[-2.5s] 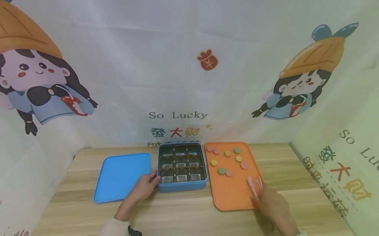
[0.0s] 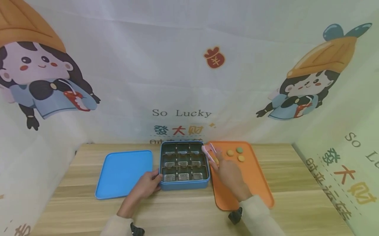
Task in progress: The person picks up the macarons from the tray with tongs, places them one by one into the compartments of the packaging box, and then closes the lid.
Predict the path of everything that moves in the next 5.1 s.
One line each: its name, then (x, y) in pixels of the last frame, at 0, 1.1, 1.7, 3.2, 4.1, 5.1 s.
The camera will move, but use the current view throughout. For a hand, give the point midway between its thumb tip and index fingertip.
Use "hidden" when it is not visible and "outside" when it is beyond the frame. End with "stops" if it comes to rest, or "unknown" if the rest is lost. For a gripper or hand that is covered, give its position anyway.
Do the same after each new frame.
pink tongs: (211, 156) (202, 156) (222, 151) (222, 155) (201, 151) (191, 156)
pink macaron: (206, 148) (196, 153) stops
pink macaron: (219, 151) (219, 151) (219, 151) (220, 150) (197, 144) (184, 153)
right hand: (207, 154) (199, 153) (215, 151) (216, 155) (197, 153) (187, 156)

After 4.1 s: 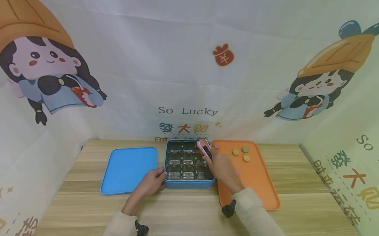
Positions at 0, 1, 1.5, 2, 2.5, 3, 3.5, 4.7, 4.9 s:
pink tongs: (206, 149) (196, 155) (200, 148) (217, 147) (224, 152) (222, 152) (221, 151) (196, 149) (190, 150)
pink macaron: (202, 143) (189, 151) stops
pink macaron: (217, 146) (217, 146) (217, 146) (217, 146) (217, 146) (217, 146) (218, 146) (191, 140) (184, 142)
right hand: (202, 152) (191, 155) (198, 153) (212, 151) (218, 156) (216, 157) (216, 158) (195, 152) (190, 155)

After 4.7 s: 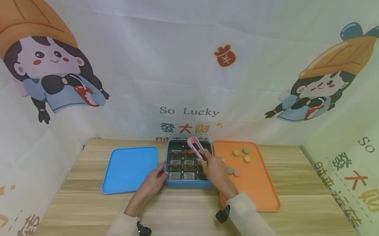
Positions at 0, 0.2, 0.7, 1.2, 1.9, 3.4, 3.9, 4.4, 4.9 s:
pink tongs: (197, 149) (191, 150) (183, 154) (183, 154) (183, 154) (240, 156) (241, 160) (243, 159) (239, 154)
pink macaron: (192, 140) (185, 142) (177, 146) (176, 146) (178, 151) stops
yellow macaron: (236, 153) (236, 153) (236, 153) (236, 153) (236, 153) (236, 153) (237, 154) (239, 152) (235, 144)
right hand: (196, 152) (191, 155) (183, 156) (183, 156) (183, 156) (234, 159) (236, 165) (238, 165) (233, 158)

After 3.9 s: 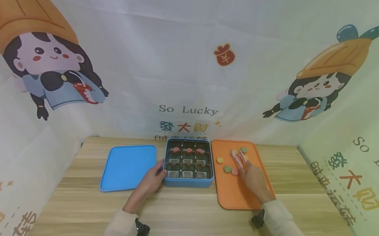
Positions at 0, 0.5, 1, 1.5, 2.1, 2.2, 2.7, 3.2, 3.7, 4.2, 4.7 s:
pink tongs: (239, 159) (241, 158) (237, 153) (227, 149) (213, 151) (209, 151) (193, 155) (184, 162) (185, 162) (185, 163) (187, 161)
yellow macaron: (235, 153) (237, 151) (233, 143) (222, 139) (207, 140) (203, 141) (186, 146) (177, 153) (177, 153) (177, 154) (175, 161)
right hand: (234, 164) (236, 164) (231, 157) (222, 157) (210, 157) (208, 157) (193, 159) (186, 162) stops

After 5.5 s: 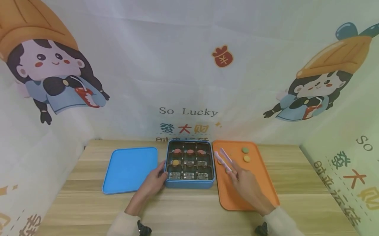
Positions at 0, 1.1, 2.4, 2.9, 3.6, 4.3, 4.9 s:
pink tongs: (226, 161) (228, 167) (211, 159) (198, 164) (197, 164) (197, 165) (215, 156)
yellow macaron: (221, 161) (221, 160) (203, 149) (190, 155) (188, 156) (190, 163) (190, 163)
right hand: (221, 163) (226, 171) (211, 163) (199, 166) (197, 166) (198, 166) (213, 160)

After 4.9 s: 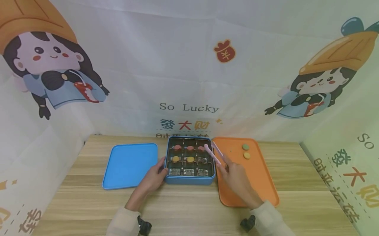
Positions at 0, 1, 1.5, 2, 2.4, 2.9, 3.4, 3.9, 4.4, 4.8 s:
pink tongs: (216, 153) (245, 156) (255, 160) (251, 162) (250, 162) (244, 161) (231, 159) (225, 160) (218, 163) (214, 164)
yellow macaron: (247, 155) (247, 155) (247, 155) (246, 155) (246, 154) (238, 153) (225, 151) (218, 152) (211, 154) (206, 156)
right hand: (213, 157) (239, 159) (248, 166) (246, 169) (246, 169) (239, 166) (227, 164) (222, 168) (216, 166) (213, 167)

